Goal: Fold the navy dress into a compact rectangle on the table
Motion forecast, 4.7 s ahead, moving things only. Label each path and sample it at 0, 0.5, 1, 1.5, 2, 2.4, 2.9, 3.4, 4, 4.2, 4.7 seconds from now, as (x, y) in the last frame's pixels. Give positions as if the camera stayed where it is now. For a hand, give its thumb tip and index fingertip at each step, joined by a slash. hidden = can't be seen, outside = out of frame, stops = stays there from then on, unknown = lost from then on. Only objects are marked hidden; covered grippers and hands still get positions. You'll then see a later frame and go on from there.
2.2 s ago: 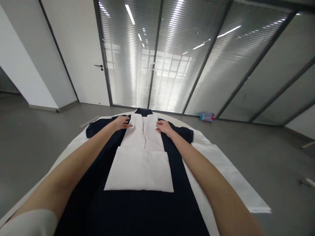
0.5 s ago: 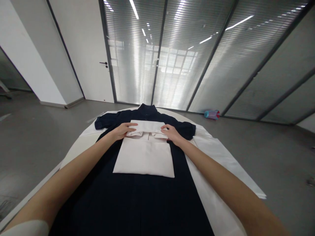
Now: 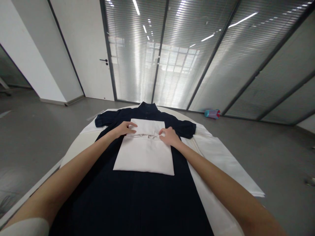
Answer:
left hand: (136, 133)/(136, 126) (148, 127)/(150, 124) (147, 127)/(145, 121) (138, 134)/(139, 125) (133, 138)/(134, 133) (129, 137)/(127, 134) (130, 137)/(127, 135) (131, 137)/(132, 132) (132, 138)/(132, 134) (126, 169)/(136, 159) (126, 147)/(134, 143)
right hand: (161, 136)/(160, 135) (145, 123)/(147, 119) (151, 125)/(156, 121) (151, 125)/(156, 122) (152, 125)/(156, 122) (152, 125)/(156, 122) (152, 125)/(156, 122) (154, 131)/(155, 125) (165, 149)/(161, 145) (168, 177)/(161, 165) (171, 164)/(163, 152)

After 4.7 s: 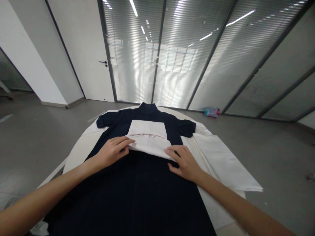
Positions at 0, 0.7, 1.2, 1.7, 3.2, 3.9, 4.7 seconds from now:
white folded shirt: (148, 139) (147, 141) (148, 135) (148, 128) (148, 129) (151, 115) (151, 129)
left hand: (127, 146)/(135, 142) (125, 154)/(134, 140) (131, 138)/(132, 138) (131, 128)/(131, 122) (145, 119)/(144, 122) (137, 117)/(139, 114) (133, 137)/(135, 130)
right hand: (171, 162)/(163, 150) (169, 150)/(162, 146) (167, 140)/(163, 139) (166, 130)/(168, 125) (156, 120)/(156, 122) (167, 120)/(165, 116) (165, 141)/(166, 133)

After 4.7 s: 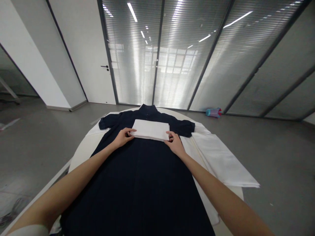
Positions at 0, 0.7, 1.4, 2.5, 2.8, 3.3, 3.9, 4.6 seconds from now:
white folded shirt: (151, 130) (150, 130) (151, 131) (203, 135) (234, 153) (225, 157) stops
left hand: (133, 137)/(135, 131) (145, 126)/(147, 121) (136, 128)/(131, 125) (179, 119)/(173, 116) (209, 128)/(203, 126) (198, 133)/(193, 129) (226, 164)/(222, 149) (156, 137)/(156, 132)
right hand: (164, 141)/(165, 133) (151, 125)/(151, 121) (160, 124)/(160, 123) (219, 134)/(217, 134) (252, 158)/(249, 163) (241, 158)/(243, 159) (217, 144)/(215, 138) (210, 140)/(212, 137)

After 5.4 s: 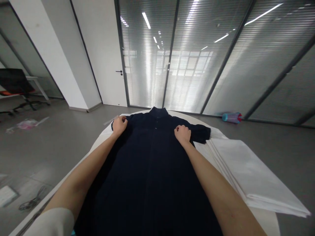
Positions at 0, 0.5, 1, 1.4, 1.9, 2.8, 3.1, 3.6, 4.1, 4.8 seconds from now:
navy dress: (149, 169) (148, 167) (149, 168) (150, 170) (150, 167) (149, 165) stops
left hand: (125, 121)/(125, 119) (117, 123)/(114, 121) (116, 122)/(112, 119) (116, 121)/(109, 117) (148, 130)/(150, 122) (134, 126)/(134, 121) (136, 129)/(134, 122) (141, 123)/(140, 117) (140, 127)/(142, 123) (143, 129)/(141, 126)
right hand: (177, 129)/(176, 130) (172, 131)/(171, 130) (172, 131)/(171, 130) (172, 131)/(171, 130) (172, 131)/(171, 130) (139, 133)/(138, 128) (138, 134)/(139, 130) (140, 133)/(140, 131) (145, 128)/(143, 124) (147, 127)/(147, 123)

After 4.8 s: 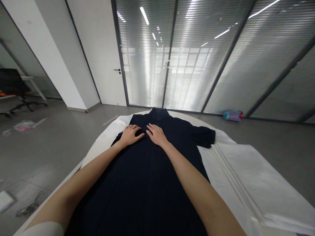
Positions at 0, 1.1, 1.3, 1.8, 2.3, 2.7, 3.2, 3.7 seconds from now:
left hand: (142, 133)/(141, 129) (132, 140)/(131, 138) (133, 140)/(132, 138) (132, 134)/(128, 136) (131, 135)/(127, 134) (133, 135)/(128, 135) (130, 137)/(127, 137) (131, 138)/(131, 137)

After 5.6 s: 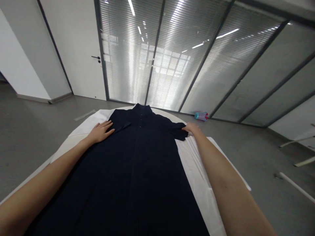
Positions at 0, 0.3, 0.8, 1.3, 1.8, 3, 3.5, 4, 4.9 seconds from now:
navy dress: hidden (132, 169) (132, 169) (131, 167) (131, 164) (135, 158) (135, 159) (134, 164) (134, 163)
left hand: (114, 130)/(113, 123) (114, 129)/(113, 123) (114, 129)/(113, 124) (161, 141)/(162, 134) (172, 137)/(172, 135) (130, 125)/(130, 123) (130, 125)/(130, 122) (131, 124)/(130, 122) (142, 118)/(141, 115)

